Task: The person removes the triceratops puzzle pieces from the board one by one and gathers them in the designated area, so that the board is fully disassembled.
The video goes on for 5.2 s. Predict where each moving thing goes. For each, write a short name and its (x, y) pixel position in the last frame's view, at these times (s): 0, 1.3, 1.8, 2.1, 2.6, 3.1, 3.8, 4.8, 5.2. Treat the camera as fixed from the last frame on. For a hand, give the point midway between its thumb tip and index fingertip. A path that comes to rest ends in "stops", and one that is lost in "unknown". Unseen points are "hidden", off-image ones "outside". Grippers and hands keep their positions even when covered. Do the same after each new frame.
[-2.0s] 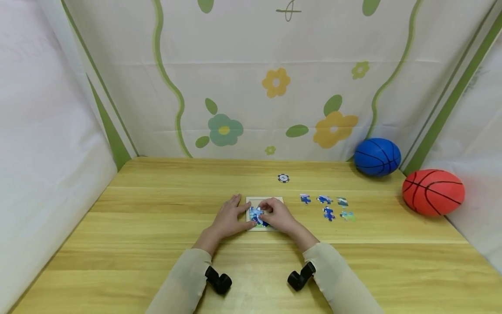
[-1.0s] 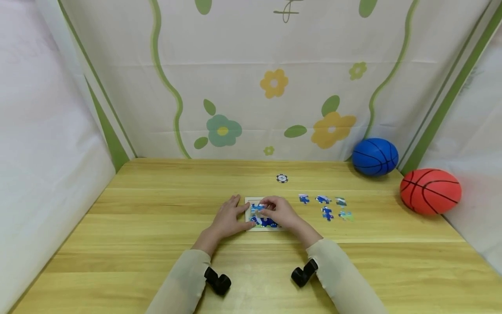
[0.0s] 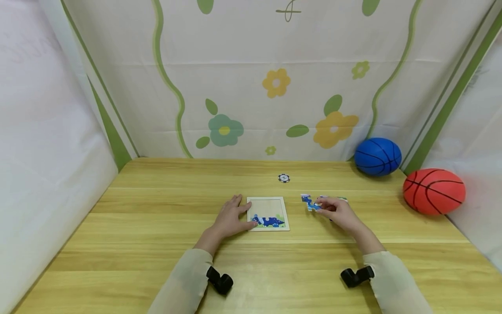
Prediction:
blue and green corner puzzle piece with dinosaur tail: (278, 222) (278, 222) (278, 222) (278, 222) (278, 222) (279, 221) (280, 220) (317, 216) (346, 222)
left hand: (253, 214) (253, 214) (259, 216) (263, 225) (263, 229) unknown
right hand: (318, 208) (316, 210) (300, 211) (284, 221) (280, 226) (281, 225) (282, 223) (321, 218) (350, 226)

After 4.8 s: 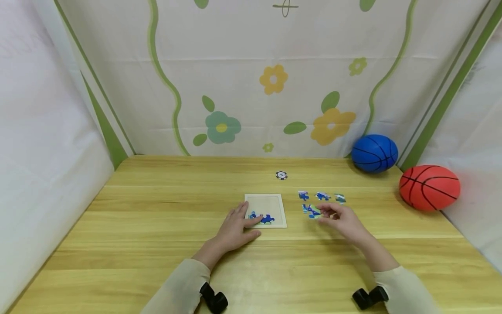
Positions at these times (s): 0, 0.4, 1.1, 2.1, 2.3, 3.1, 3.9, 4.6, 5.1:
blue and green corner puzzle piece with dinosaur tail: (315, 213) (343, 219) (354, 229) stops
dark blue puzzle piece with dinosaur legs: (267, 219) (267, 219) (267, 219) (267, 219) (267, 219) (267, 219) (267, 218) (305, 213) (336, 224)
right hand: (318, 215) (347, 223) (359, 229) (327, 209) (292, 213) (267, 223) (268, 221) (309, 215) (341, 226)

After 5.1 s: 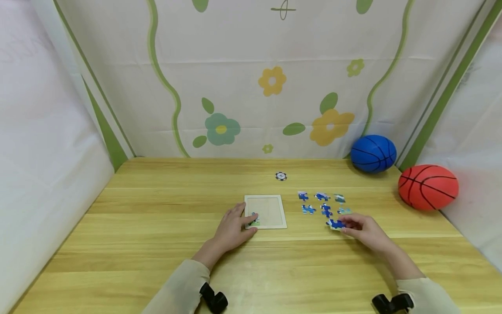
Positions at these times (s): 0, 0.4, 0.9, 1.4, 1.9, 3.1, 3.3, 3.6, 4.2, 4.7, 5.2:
green and blue corner puzzle piece: (255, 221) (255, 221) (255, 221) (255, 221) (255, 221) (254, 218) (254, 218) (259, 215) (313, 215) (312, 224) (312, 225)
right hand: (341, 226) (338, 228) (337, 228) (318, 217) (266, 217) (255, 222) (256, 221) (261, 219) (316, 218) (316, 226) (315, 226)

